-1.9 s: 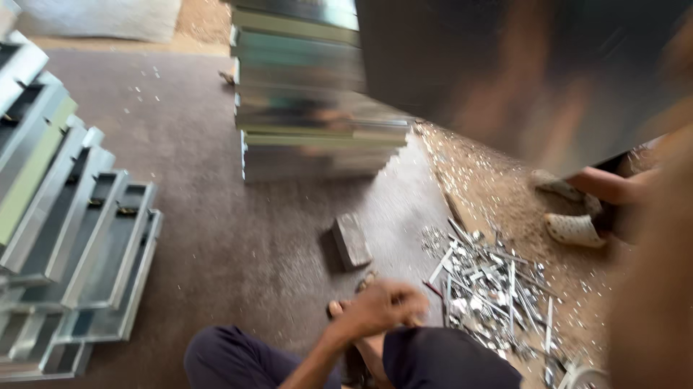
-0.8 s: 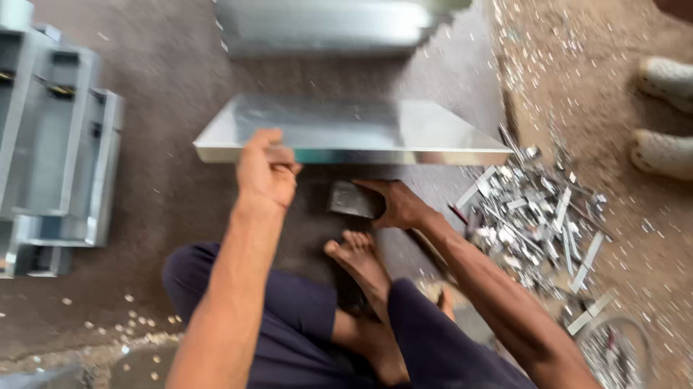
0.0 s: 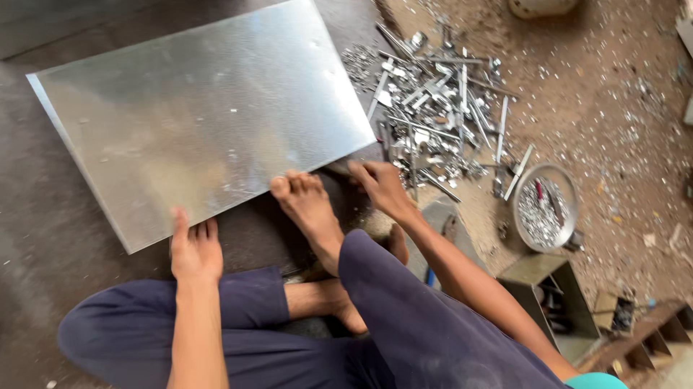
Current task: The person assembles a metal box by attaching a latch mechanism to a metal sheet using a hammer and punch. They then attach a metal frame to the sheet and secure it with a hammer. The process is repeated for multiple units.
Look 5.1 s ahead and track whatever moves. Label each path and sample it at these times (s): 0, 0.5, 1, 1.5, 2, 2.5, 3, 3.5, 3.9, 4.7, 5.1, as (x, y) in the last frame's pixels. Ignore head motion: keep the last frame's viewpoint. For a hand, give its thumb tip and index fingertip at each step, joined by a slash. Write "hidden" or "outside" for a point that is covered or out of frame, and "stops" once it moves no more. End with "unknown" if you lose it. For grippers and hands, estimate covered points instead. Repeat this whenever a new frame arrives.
wooden-handled hammer: (346, 173) (346, 173) (346, 173) (384, 199) (397, 198) (419, 232) (415, 236) stops
latch bolt rod with hasp: hidden hidden hidden hidden hidden hidden hidden (401, 81) (276, 111) (275, 204) (285, 219)
small metal guide bracket: hidden hidden hidden hidden hidden hidden hidden (193, 145) (210, 147) (272, 224) (285, 228)
small metal guide bracket: hidden hidden hidden hidden hidden hidden hidden (221, 145) (233, 146) (252, 147) (245, 168)
left hand: (182, 214)/(186, 206) (390, 173)/(394, 166) (369, 177)/(370, 170) (347, 181)/(349, 172) (350, 179)/(345, 168) (380, 186)/(380, 177) (357, 178)/(355, 173) (183, 162)/(174, 148) (194, 143)/(200, 147) (250, 152)/(254, 149) (234, 163)/(249, 164)
right hand: (355, 166)/(355, 166) (419, 188)/(422, 180) (383, 184)/(384, 176) (401, 219)/(403, 213) (412, 230)/(412, 219) (433, 260)/(439, 244) (419, 172)/(405, 153) (407, 111)/(401, 118) (282, 135)/(278, 144) (294, 193)/(297, 206) (296, 195)/(299, 207)

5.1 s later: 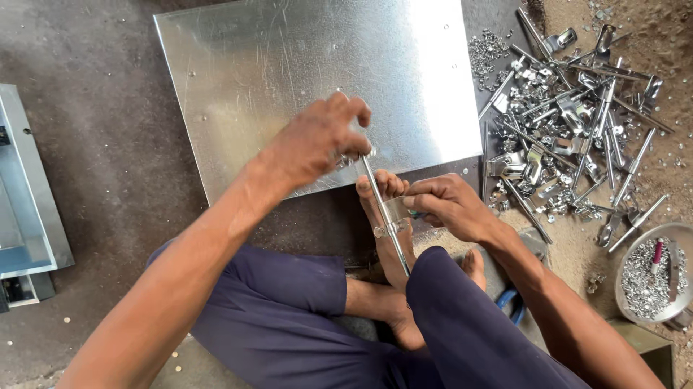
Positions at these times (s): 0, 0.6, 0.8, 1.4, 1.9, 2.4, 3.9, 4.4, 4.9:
latch bolt rod with hasp: (389, 218) (372, 118) (376, 116) (377, 114) (354, 147) (336, 136) (342, 156) (342, 156) (334, 147)
small metal guide bracket: (388, 229) (391, 99) (395, 102) (398, 99) (375, 136) (341, 118) (329, 112) (329, 112) (322, 102)
small metal guide bracket: (362, 155) (352, 119) (358, 119) (359, 117) (342, 144) hidden (341, 167) stops
small metal latch staple: (342, 162) (351, 169) (344, 182) (325, 214) (352, 181) hidden (369, 148) stops
left hand: (354, 148)/(368, 153) (343, 167)/(352, 155) (344, 189)/(354, 167) (322, 221)/(321, 205) (342, 197)/(335, 179) (322, 183)/(318, 164) (290, 117)/(270, 95) (222, 143)/(175, 122) (333, 158)/(309, 93)
right hand: (408, 197)/(407, 209) (389, 147)/(374, 136) (389, 147)/(377, 134) (392, 152)/(380, 136) (368, 179)/(356, 168) (364, 150)/(357, 143) (492, 136)/(493, 127) (511, 111)/(513, 110) (357, 163)/(354, 153)

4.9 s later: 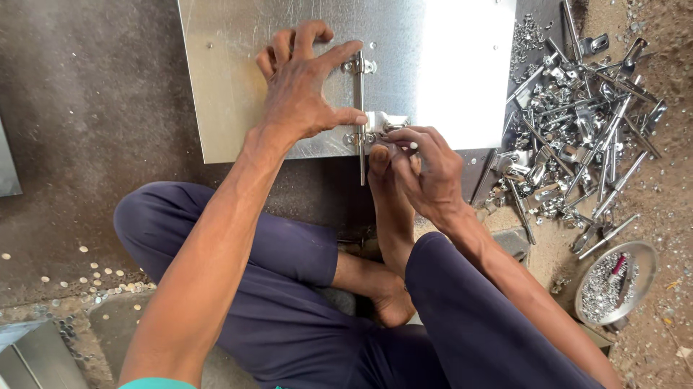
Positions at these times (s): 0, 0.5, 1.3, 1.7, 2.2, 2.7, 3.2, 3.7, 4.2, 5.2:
latch bolt rod with hasp: (364, 120) (359, 120) (352, 119) (348, 124) (346, 128) (343, 129) (349, 122) (358, 120) (363, 117) (357, 113)
small metal guide bracket: (361, 67) (358, 67) (353, 69) (347, 70) (344, 75) (351, 65) (351, 65) (351, 65) (351, 65) (344, 66)
small metal latch staple: (395, 123) (395, 123) (395, 123) (395, 123) (395, 123) (395, 123) (395, 123) (395, 123) (384, 119) (376, 124)
short red pencil: (405, 144) (386, 145) (360, 142) (379, 64) (361, 70) (424, 70) (409, 116) (420, 135) (401, 134) (426, 182)
left hand: (362, 133)/(356, 53) (363, 131)/(357, 58) (360, 128)/(353, 58) (356, 129)/(351, 57) (346, 116)/(350, 50) (351, 121)/(335, 51) (349, 110)/(331, 80) (377, 138)/(380, 116) (383, 137)/(383, 118) (361, 123)/(338, 67)
right hand: (396, 145)/(396, 133) (377, 151)/(377, 137) (359, 142)/(358, 132) (373, 69)/(371, 61) (358, 74)/(353, 66) (404, 85)/(398, 81) (404, 129)/(391, 131) (418, 138)/(418, 125) (398, 141)/(401, 127) (428, 188)/(433, 167)

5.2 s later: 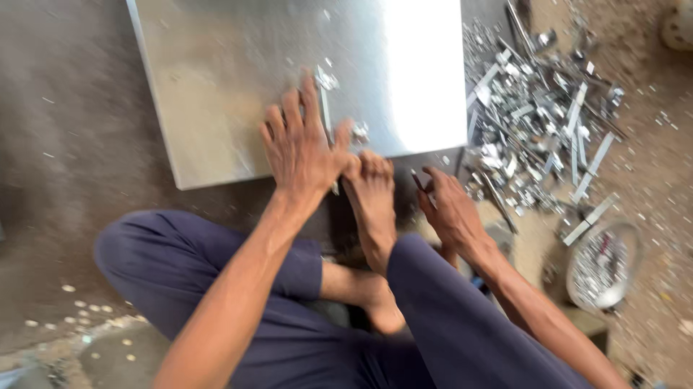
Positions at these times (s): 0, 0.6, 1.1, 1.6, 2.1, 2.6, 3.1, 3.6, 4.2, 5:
shiny metal sheet panel: (305, 76) (305, 76) (338, 64) (363, 76) (350, 80) (356, 72) stops
wooden-handled hammer: hidden hidden hidden hidden hidden (483, 247) (433, 202) (490, 185) (446, 186) (459, 192)
latch bolt rod with hasp: (328, 128) (320, 166) (314, 193) stops
short red pencil: (419, 184) (414, 169) stops
steel punch: hidden hidden hidden hidden hidden (303, 165) (362, 128) (360, 128) (380, 125) (379, 109)
left hand: (346, 134)/(316, 83) (313, 211)/(321, 184) (241, 126)/(267, 134) (280, 160)/(293, 158) (308, 197)/(305, 192) (325, 185)/(327, 186) (363, 138)/(366, 121) (360, 131)/(364, 119) (381, 132)/(383, 115) (396, 114)/(395, 107)
right hand: (421, 189)/(425, 168) (432, 158)/(435, 151) (494, 116)/(478, 131) (487, 134)/(479, 153) (465, 156)/(455, 172) (487, 273)/(503, 267) (473, 272)/(467, 251) (499, 263)/(486, 252) (480, 259)/(471, 252) (487, 251)/(475, 250)

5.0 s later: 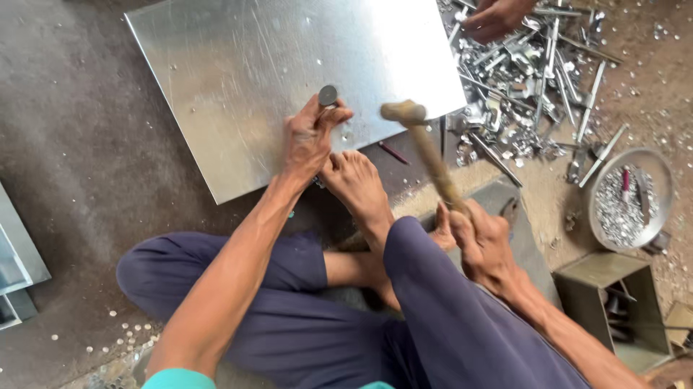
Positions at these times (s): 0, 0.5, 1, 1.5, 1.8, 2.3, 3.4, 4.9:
wooden-handled hammer: (429, 159) (510, 122) (441, 118) (465, 143) (436, 134) (462, 63) (338, 128) (402, 94)
steel punch: (328, 100) (365, 88) (358, 85) (370, 105) (373, 107) (236, 84) (300, 77) (313, 72)
left hand: (344, 101)/(343, 95) (366, 99)/(365, 87) (360, 90)/(364, 69) (374, 115)/(373, 103) (376, 118)/(376, 106) (250, 109)/(244, 91) (302, 91)/(303, 78) (320, 85)/(319, 81)
right hand: (456, 205)/(450, 208) (497, 199)/(487, 207) (462, 189)/(457, 191) (480, 210)/(478, 222) (469, 201)/(469, 208) (463, 128)/(465, 146) (395, 169)/(409, 180) (429, 164)/(428, 174)

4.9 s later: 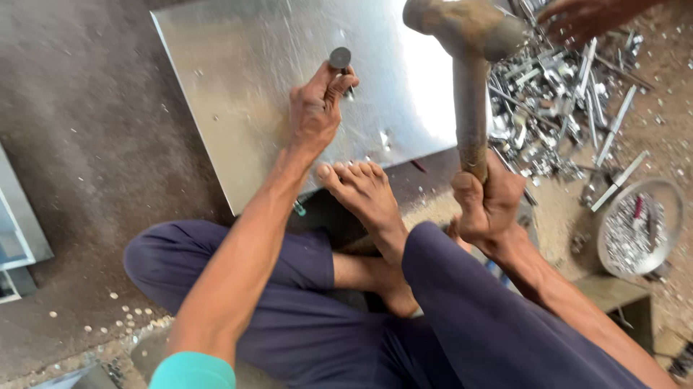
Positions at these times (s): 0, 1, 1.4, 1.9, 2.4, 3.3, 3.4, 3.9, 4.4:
shiny metal sheet panel: (325, 81) (325, 81) (322, 44) (291, 68) stops
wooden-handled hammer: (470, 103) (448, 209) (473, 211) (473, 211) (473, 211) hidden hidden hidden hidden
latch bolt rod with hasp: (300, 205) (300, 205) (300, 205) (325, 193) (322, 185) (281, 191) stops
small metal guide bracket: hidden hidden hidden hidden hidden (344, 139) (338, 143) (333, 155) (344, 157)
steel punch: (343, 69) (296, 199) (328, 199) (328, 199) (328, 199) hidden hidden hidden hidden
left hand: (352, 83)/(350, 79) (306, 207)/(309, 203) (315, 195)/(291, 163) (317, 223)/(315, 196) (290, 214)/(287, 185) (347, 160)/(347, 143) (346, 164)/(344, 146) (340, 176)/(337, 162) (339, 174)/(339, 160)
right hand: (460, 174)/(455, 184) (463, 175)/(457, 175) (432, 91)/(428, 96) (487, 61)/(490, 52) (491, 33)/(494, 29) (363, 155)/(362, 148) (357, 158)/(357, 149) (346, 172)/(343, 157) (356, 147)/(355, 141)

